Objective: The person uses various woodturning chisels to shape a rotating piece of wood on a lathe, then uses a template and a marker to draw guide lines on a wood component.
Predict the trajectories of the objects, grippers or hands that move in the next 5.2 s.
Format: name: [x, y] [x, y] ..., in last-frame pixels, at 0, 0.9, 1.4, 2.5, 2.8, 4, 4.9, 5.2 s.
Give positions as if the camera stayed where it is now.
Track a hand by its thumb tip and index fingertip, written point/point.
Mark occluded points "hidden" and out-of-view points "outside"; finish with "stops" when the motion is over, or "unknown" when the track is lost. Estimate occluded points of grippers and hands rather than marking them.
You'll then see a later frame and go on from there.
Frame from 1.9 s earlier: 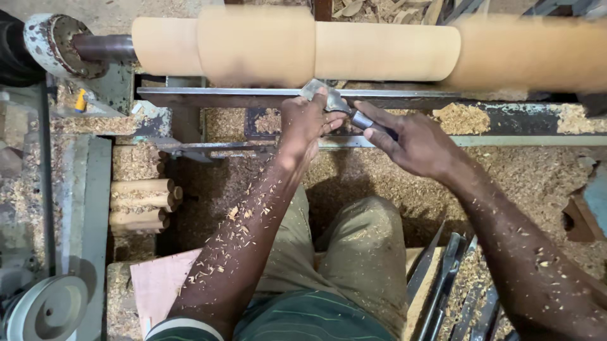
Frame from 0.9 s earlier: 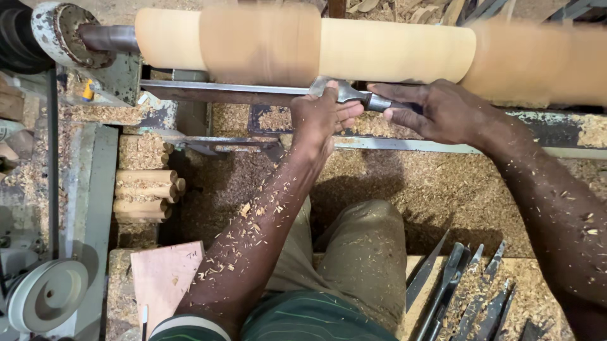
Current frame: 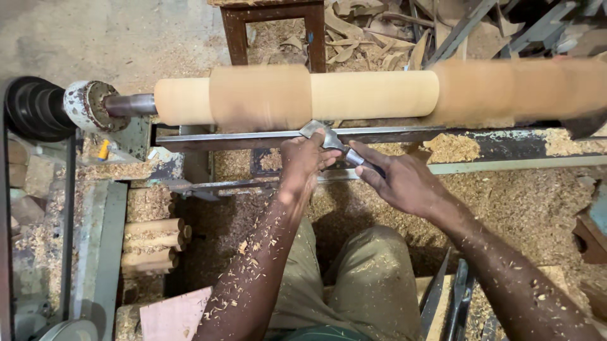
wide flat chisel with black handle: [353, 157] [218, 186] [221, 183] [217, 180] [212, 176] [188, 155] [199, 160] [204, 165]
left hand: [322, 131]/[325, 138] [235, 154]/[240, 174] [244, 147]/[242, 174] [244, 149]/[240, 169] [240, 146]/[232, 163] [230, 140]/[222, 155] [237, 141]/[223, 159] [235, 144]/[224, 163]
right hand: [356, 172]/[354, 140] [189, 229]/[195, 211] [192, 222]/[198, 208] [184, 216]/[190, 203] [175, 211]/[179, 198] [135, 173]/[140, 163] [151, 184]/[155, 171] [164, 194]/[170, 184]

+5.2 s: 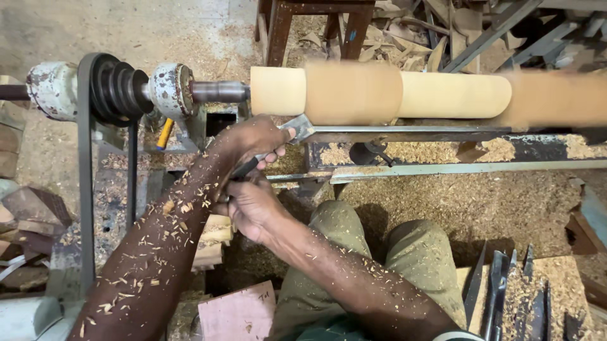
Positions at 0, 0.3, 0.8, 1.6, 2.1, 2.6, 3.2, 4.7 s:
wide flat chisel with black handle: [260, 157] [261, 159] [269, 167] [275, 173] [277, 176] [263, 162] [250, 143] [479, 324]
left hand: [291, 137]/[280, 156] [293, 136]/[283, 153] [295, 138]/[289, 152] [296, 135]/[290, 160] [296, 136]/[292, 161] [295, 137]/[285, 151] [289, 134]/[279, 147] [314, 246]/[316, 249]
right hand: [220, 187]/[225, 176] [221, 188]/[224, 176] [233, 205]/[232, 191] [244, 209]/[238, 197] [250, 212]/[248, 199] [225, 198]/[228, 186] [204, 163]/[212, 149] [439, 332]/[445, 327]

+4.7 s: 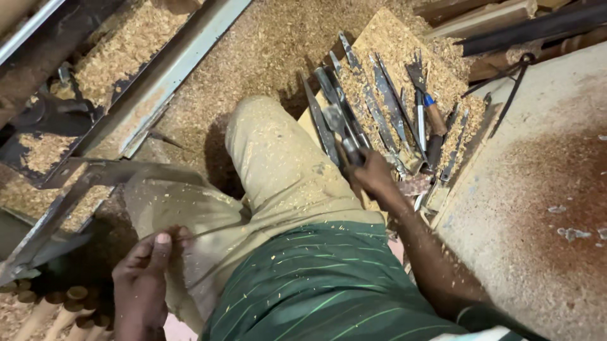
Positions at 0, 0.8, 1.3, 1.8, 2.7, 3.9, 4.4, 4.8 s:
long flat tapered file-like chisel: [321, 125] [321, 125] [358, 137] [218, 133] [110, 235] [121, 235] [118, 238] [122, 231]
left hand: [164, 237]/[176, 232] [165, 246]/[173, 241] [245, 197]/[245, 190] [87, 183]/[152, 105] outside outside outside outside
right hand: [348, 170]/[353, 160] [323, 108]/[331, 106] [349, 72]/[356, 67] [362, 37]/[358, 30] [96, 263]/[69, 204] [90, 273]/[73, 213] [82, 281]/[68, 218] [81, 282]/[68, 219]

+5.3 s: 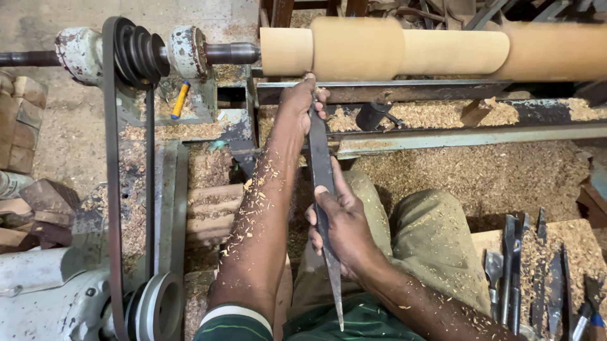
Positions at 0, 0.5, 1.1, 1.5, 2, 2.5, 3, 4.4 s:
long flat tapered file-like chisel: [323, 188] [322, 185] [325, 183] [410, 199] [498, 265] [483, 283] [476, 241] [476, 241]
long round steel gouge: [507, 271] [507, 271] [507, 271] [507, 271] [507, 271] [507, 271] [507, 271] [413, 182]
left hand: [311, 77]/[319, 80] [310, 76]/[317, 78] [312, 73]/[318, 80] [324, 115]/[349, 115] [427, 213]/[421, 193] [442, 57]/[425, 34] [421, 38]/[402, 40] [386, 136]/[404, 148]
right hand: [318, 193]/[334, 156] [316, 190]/[331, 156] [320, 188]/[335, 154] [418, 219]/[406, 194] [464, 298]/[466, 315] [446, 313]/[440, 328] [429, 315]/[420, 310] [416, 204]/[413, 184]

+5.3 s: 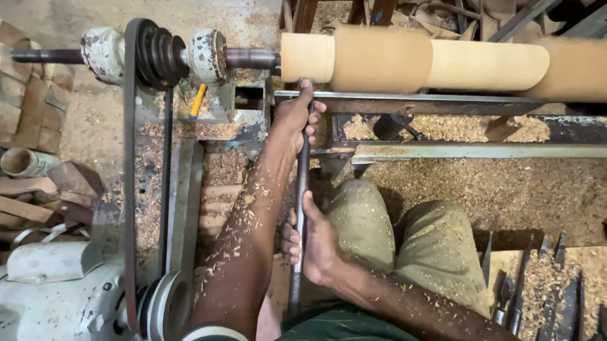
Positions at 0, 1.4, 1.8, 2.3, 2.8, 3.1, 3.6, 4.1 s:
long round steel gouge: [302, 194] [277, 196] [272, 191] [276, 192] [300, 197] [309, 197] [310, 197] [302, 197]
left hand: [307, 81]/[320, 110] [295, 82]/[312, 106] [289, 84]/[305, 100] [296, 85]/[313, 108] [321, 84]/[334, 108] [326, 82]/[337, 107] [323, 83]/[338, 108] [313, 82]/[328, 107]
right hand: [311, 194]/[295, 223] [292, 187]/[276, 225] [289, 187]/[272, 225] [292, 188]/[276, 226] [315, 187]/[301, 225] [321, 186]/[307, 224] [324, 187]/[312, 225] [317, 187]/[305, 226]

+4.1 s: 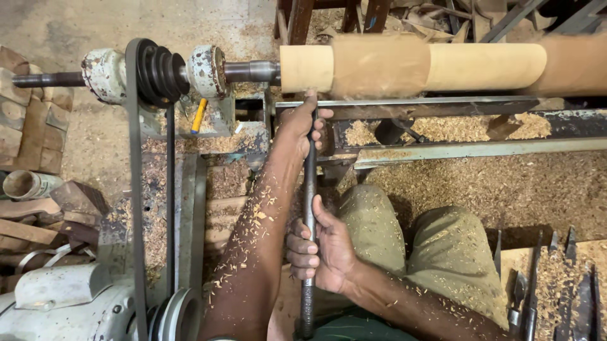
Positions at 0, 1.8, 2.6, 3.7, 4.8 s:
long round steel gouge: [309, 208] [578, 306] [552, 299] stops
black marker with white cap: hidden hidden outside [379, 260] [468, 255]
pink wooden template board: hidden [283, 318] [283, 318] [283, 318] [261, 312]
left hand: [311, 90]/[328, 115] [307, 164]/[301, 162] [244, 317]/[232, 323] [373, 277]/[363, 273] [232, 327]/[221, 340]
right hand: [322, 196]/[312, 236] [490, 317]/[490, 334] [510, 269]/[516, 270] [373, 255]/[366, 260] [454, 239]/[438, 232]

